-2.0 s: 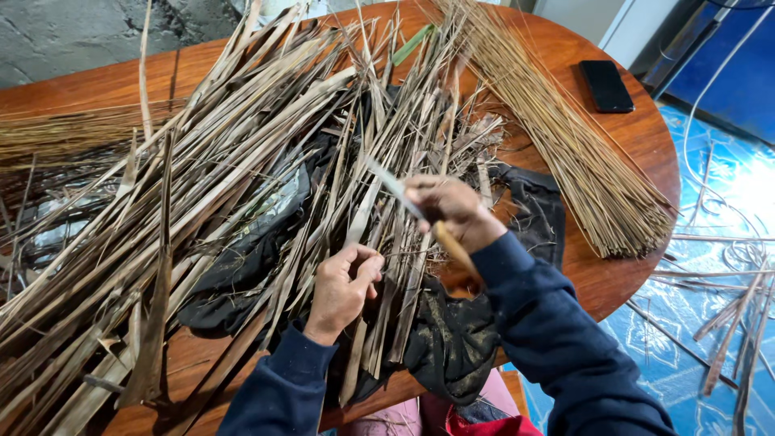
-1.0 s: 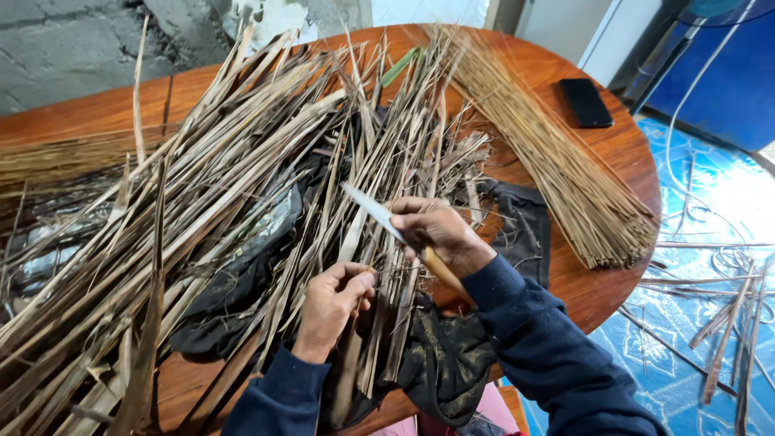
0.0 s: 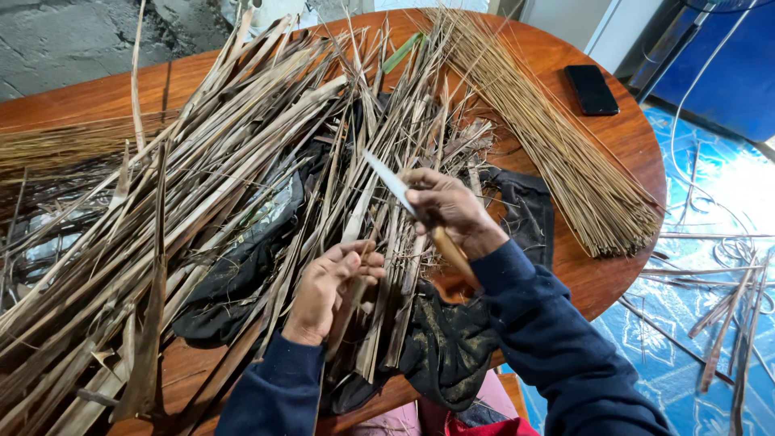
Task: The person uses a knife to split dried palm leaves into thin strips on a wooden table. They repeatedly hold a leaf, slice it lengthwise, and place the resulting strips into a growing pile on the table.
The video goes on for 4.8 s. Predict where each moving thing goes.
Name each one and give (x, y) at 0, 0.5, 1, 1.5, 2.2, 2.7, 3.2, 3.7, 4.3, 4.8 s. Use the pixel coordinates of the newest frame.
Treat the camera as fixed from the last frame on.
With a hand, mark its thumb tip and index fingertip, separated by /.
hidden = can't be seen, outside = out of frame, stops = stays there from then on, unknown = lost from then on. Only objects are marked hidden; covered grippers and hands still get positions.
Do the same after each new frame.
knife with orange handle: (420, 218) (394, 262) (401, 249) (445, 204) (421, 226) (442, 201) (400, 252) (406, 246) (405, 241) (428, 213)
thin palm leaf midrib strip: (369, 245) (357, 266) (358, 253) (402, 298) (376, 241) (367, 270) (347, 267) (359, 262) (359, 256) (372, 248)
left hand: (357, 255)/(371, 242) (366, 264)/(370, 263) (356, 259)/(365, 254) (387, 309)/(400, 312) (386, 207)/(395, 214) (369, 259)/(377, 270) (353, 243)/(354, 238) (370, 241)/(368, 238) (370, 237)/(366, 238) (384, 246)/(378, 248)
right hand: (409, 193)/(403, 181) (374, 246)/(364, 237) (382, 234)/(365, 215) (430, 176)/(420, 157) (402, 198)/(391, 185) (428, 170)/(423, 157) (379, 233)/(364, 212) (386, 223)/(376, 214) (388, 219)/(368, 201) (414, 187)/(408, 183)

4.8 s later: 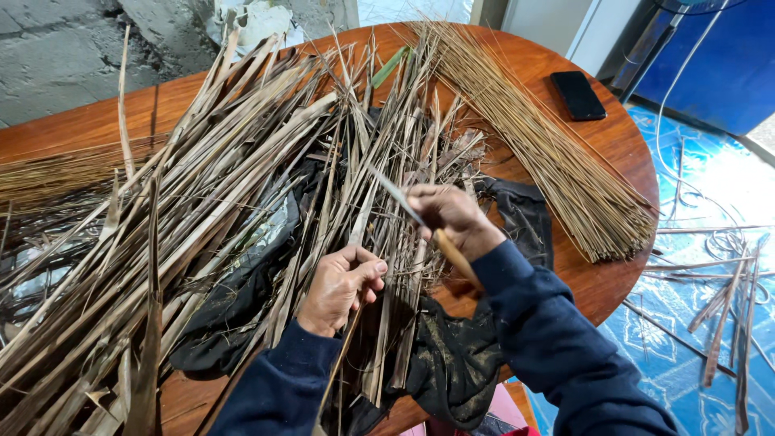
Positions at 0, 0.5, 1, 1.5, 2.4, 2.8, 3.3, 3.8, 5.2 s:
knife with orange handle: (427, 228) (402, 269) (439, 215) (407, 247) (410, 248) (404, 253) (462, 198) (409, 247) (423, 232)
thin palm leaf midrib strip: (373, 266) (358, 268) (386, 272) (370, 255) (346, 247) (365, 257) (386, 278) (348, 255) (371, 252)
left hand: (385, 264)/(379, 267) (366, 254)/(362, 258) (393, 269)/(389, 273) (368, 250)/(374, 254) (345, 238)/(354, 238) (363, 252)/(370, 249) (394, 268)/(394, 275) (351, 241)/(360, 241) (369, 254)/(370, 253)
right hand: (412, 203)/(406, 198) (379, 248)/(362, 232) (425, 187)/(423, 180) (384, 229)/(378, 223) (386, 231)/(367, 203) (383, 238)/(370, 222) (446, 165)/(433, 159) (388, 228)/(371, 207) (406, 210)/(394, 190)

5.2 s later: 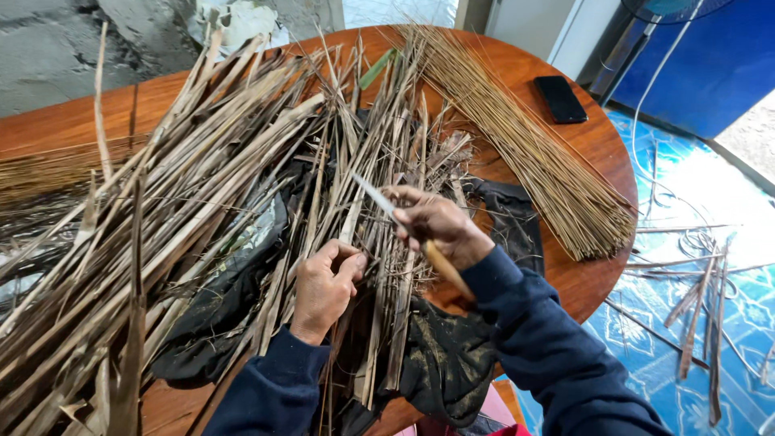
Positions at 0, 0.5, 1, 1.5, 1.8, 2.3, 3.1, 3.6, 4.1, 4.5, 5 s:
knife with orange handle: (414, 235) (435, 210) (442, 201) (406, 242) (458, 197) (390, 266) (434, 209) (414, 228) (414, 231) (413, 233) (413, 223)
thin palm leaf midrib strip: (362, 256) (360, 264) (329, 248) (341, 246) (336, 247) (331, 244) (336, 248) (344, 255) (346, 256) (347, 254) (332, 244)
left hand: (361, 257)/(362, 257) (366, 266)/(365, 271) (326, 255)/(323, 261) (335, 251)/(338, 254) (335, 250)/(337, 253) (331, 253)/(325, 246) (339, 250)/(335, 262) (346, 258)/(341, 264) (347, 257)/(341, 266) (348, 255)/(345, 259) (341, 243)/(335, 242)
right hand: (397, 213)/(385, 193) (420, 182)/(417, 170) (426, 186)/(423, 155) (384, 218)/(369, 200) (448, 157)/(438, 144) (365, 252)/(345, 227) (422, 186)/(418, 162) (398, 208)/(392, 193) (395, 211)/(391, 201) (394, 214)/(389, 201) (402, 197)/(396, 176)

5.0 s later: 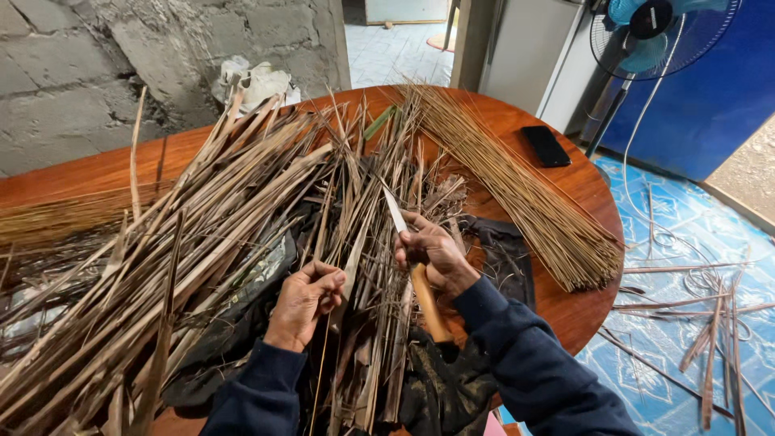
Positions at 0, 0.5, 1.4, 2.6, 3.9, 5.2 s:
knife with orange handle: (412, 257) (395, 277) (342, 255) (304, 249) (311, 255) (351, 276)
thin palm leaf midrib strip: (337, 276) (344, 278) (332, 288) (288, 317) (292, 324) (333, 304)
dusty black cloth: (446, 385) (446, 385) (446, 385) (446, 385) (453, 326) (472, 286)
left hand: (345, 275)/(340, 275) (344, 272)/(348, 279) (338, 272)/(343, 264) (296, 258)/(316, 262) (306, 263)/(322, 268) (342, 279)/(365, 281)
right hand: (401, 233)/(396, 215) (382, 253)/(375, 240) (387, 263)/(380, 223) (422, 297)/(394, 288) (480, 270)/(473, 271) (368, 248)/(355, 267)

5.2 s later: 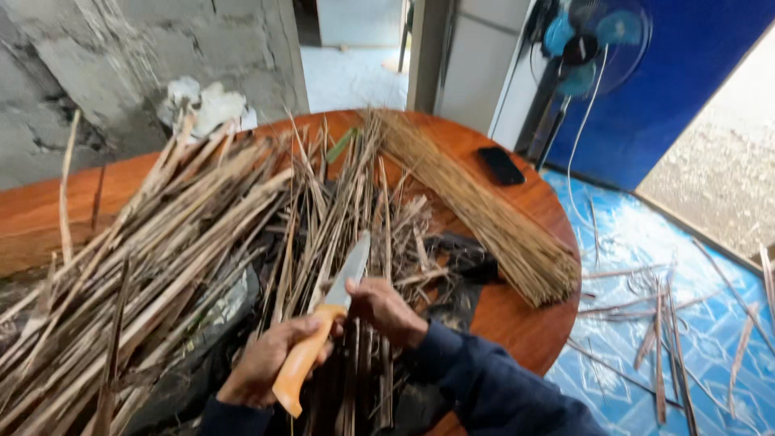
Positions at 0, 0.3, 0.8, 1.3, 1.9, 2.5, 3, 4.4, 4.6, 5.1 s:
knife with orange handle: (328, 312) (332, 312) (332, 315) (331, 320) (332, 322) (333, 321) (334, 324) (364, 327) (368, 314) (385, 291)
thin palm leaf midrib strip: (310, 345) (316, 354) (313, 356) (314, 355) (316, 363) (315, 364) (311, 381) (313, 322) (317, 326) (312, 330)
left hand: (319, 317)/(343, 316) (326, 323)/(340, 314) (327, 325)/(343, 337) (326, 330)/(340, 333) (330, 331)/(345, 339) (331, 330)/(345, 335) (338, 329)/(341, 342) (311, 317)/(329, 317) (317, 319)/(334, 318) (316, 322)/(332, 317)
right hand: (345, 281)/(332, 303) (342, 291)/(317, 301) (334, 305)/(335, 320) (332, 309)/(326, 319) (334, 309)/(328, 321) (335, 307)/(337, 317) (334, 312)/(340, 317) (342, 302)/(321, 287) (353, 292)/(336, 274) (373, 266)/(356, 255)

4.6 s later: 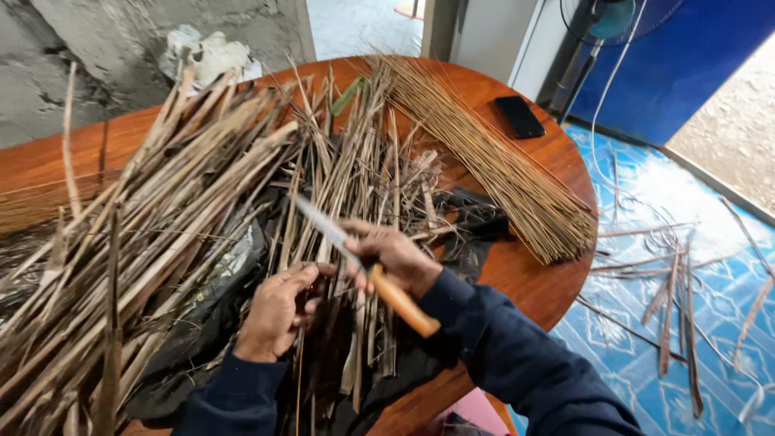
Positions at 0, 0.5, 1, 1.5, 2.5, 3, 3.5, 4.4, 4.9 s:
knife with orange handle: (366, 265) (384, 243) (381, 256) (370, 276) (408, 230) (400, 237) (395, 247) (380, 255) (384, 243)
thin palm leaf midrib strip: (315, 276) (310, 280) (309, 278) (315, 277) (330, 282) (295, 268) (248, 249) (379, 300) (318, 268)
left hand: (314, 269)/(332, 269) (313, 272)/(330, 268) (316, 269)/(334, 263) (313, 269)/(331, 264) (333, 279)/(344, 270) (301, 257)/(310, 248) (254, 241)/(247, 247) (396, 322)/(395, 302) (323, 271)/(321, 274)
right hand: (350, 244)/(334, 225) (371, 217)/(354, 206) (366, 233)/(348, 216) (348, 249)/(327, 233) (393, 201)/(387, 180) (387, 203)/(368, 187) (378, 212)/(362, 206) (361, 228)/(361, 222) (371, 221)/(361, 201)

